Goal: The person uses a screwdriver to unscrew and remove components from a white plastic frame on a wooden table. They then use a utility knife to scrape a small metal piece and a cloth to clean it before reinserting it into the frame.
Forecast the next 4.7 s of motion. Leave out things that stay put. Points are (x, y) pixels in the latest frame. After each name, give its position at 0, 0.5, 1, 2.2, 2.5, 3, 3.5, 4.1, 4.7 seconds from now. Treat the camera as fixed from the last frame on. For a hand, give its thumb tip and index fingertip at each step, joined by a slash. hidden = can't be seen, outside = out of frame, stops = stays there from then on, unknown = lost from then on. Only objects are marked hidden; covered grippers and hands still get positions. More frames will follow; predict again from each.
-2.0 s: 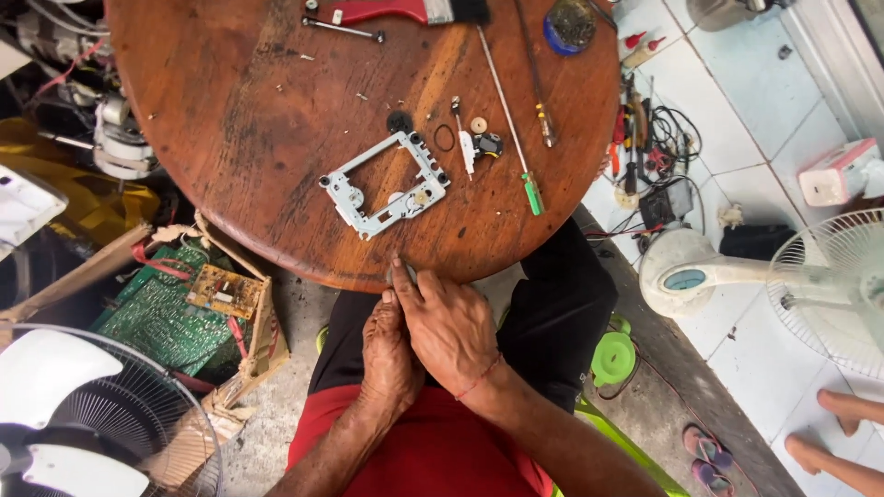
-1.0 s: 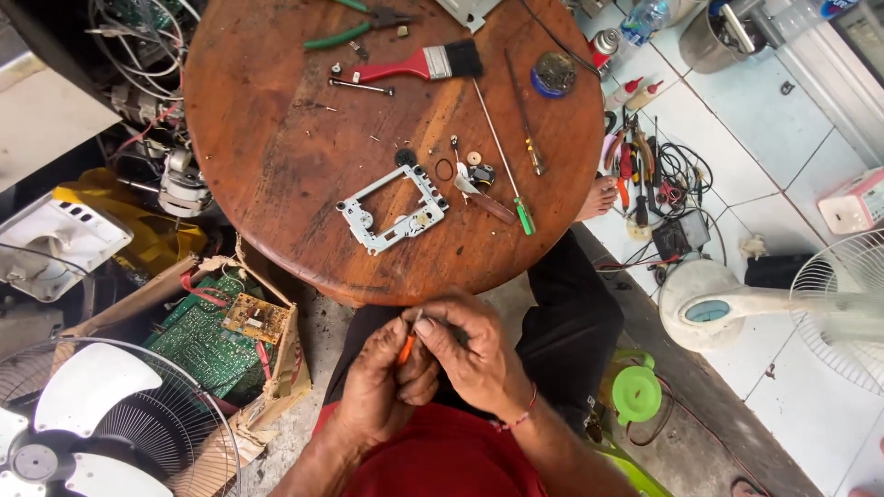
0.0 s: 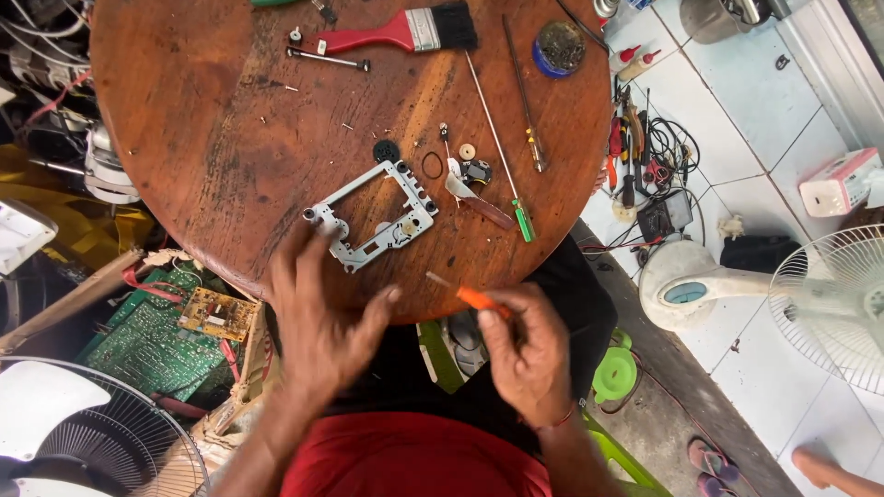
white plastic mechanism frame: (372, 215) (375, 211) (380, 233) (355, 278) (374, 265) (382, 260) (347, 212) (346, 223) (341, 226)
small orange-handled screwdriver: (472, 297) (480, 269) (511, 291) (479, 368) (471, 310) (474, 275) (446, 287) (411, 279) (384, 287)
left hand: (393, 296)/(343, 238) (383, 264)/(333, 187) (398, 292)/(330, 218) (319, 314)/(371, 235) (394, 276)/(367, 255) (329, 275)/(396, 233) (374, 267)/(359, 191) (350, 274)/(338, 227) (348, 274)/(336, 256)
right hand: (483, 317)/(483, 301) (477, 278)/(491, 270) (506, 301)/(508, 291) (481, 381)/(488, 358) (451, 339)/(465, 296) (464, 278)/(474, 259) (442, 297)/(444, 279) (408, 286)/(409, 269) (382, 297)/(379, 282)

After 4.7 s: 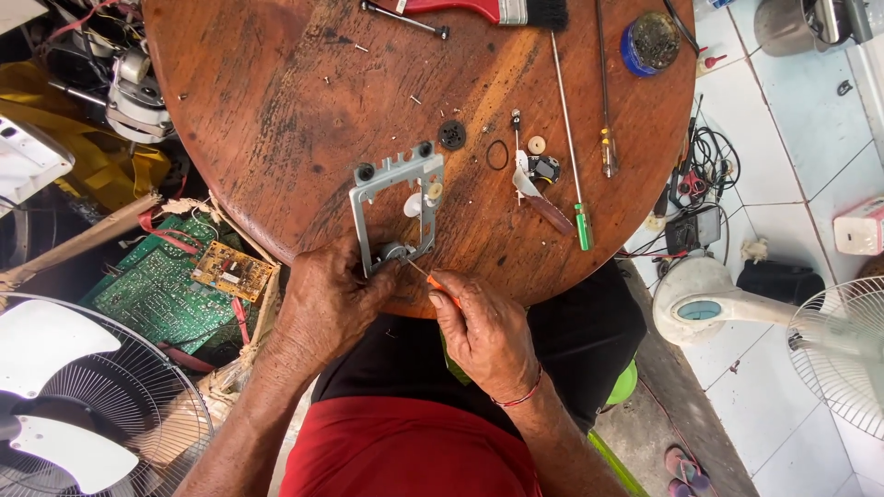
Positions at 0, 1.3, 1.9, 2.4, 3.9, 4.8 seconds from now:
small orange-handled screwdriver: (437, 283) (431, 281) (437, 280) (426, 276) (421, 266) (437, 284)
left hand: (398, 263)/(387, 242) (401, 263)/(386, 248) (403, 272)/(401, 242) (408, 269)/(404, 243) (417, 267)/(404, 249) (406, 274)/(400, 246)
right hand: (433, 294)/(432, 277) (433, 297)/(431, 279) (441, 287)/(433, 278) (429, 271)/(419, 271) (432, 277)/(424, 256) (442, 292)/(434, 283)

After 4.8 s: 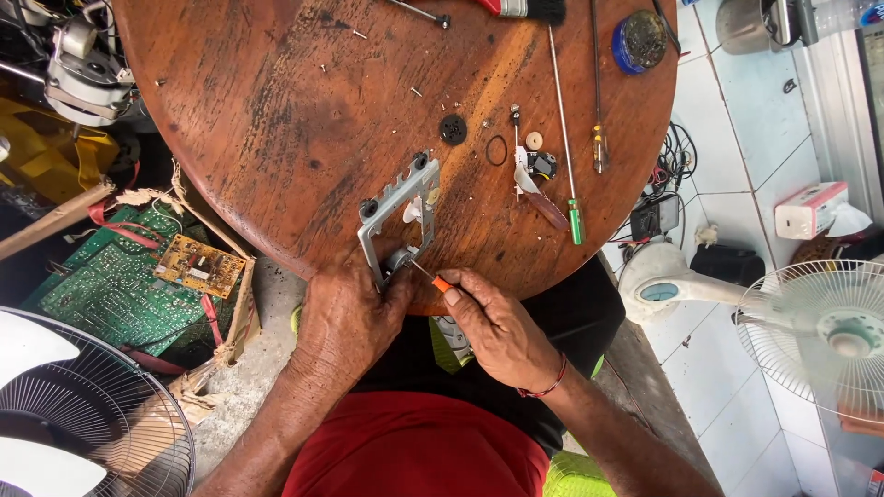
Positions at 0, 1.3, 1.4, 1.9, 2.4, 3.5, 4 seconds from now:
white plastic mechanism frame: (399, 221) (398, 221) (398, 220) (410, 231) stops
small orange-handled screwdriver: (439, 283) (439, 284) (440, 283) (441, 287) (427, 278) (428, 275) (421, 270)
left hand: (406, 273)/(399, 245) (408, 268)/(399, 244) (408, 269)/(399, 243) (415, 272)/(393, 252) (410, 276)/(380, 251) (417, 277)/(380, 266) (407, 281)/(381, 254)
right hand: (446, 291)/(435, 281) (445, 281)/(434, 274) (446, 281)/(434, 273) (450, 286)/(430, 297) (434, 293)/(430, 305) (429, 276)/(421, 277) (427, 276)/(432, 296)

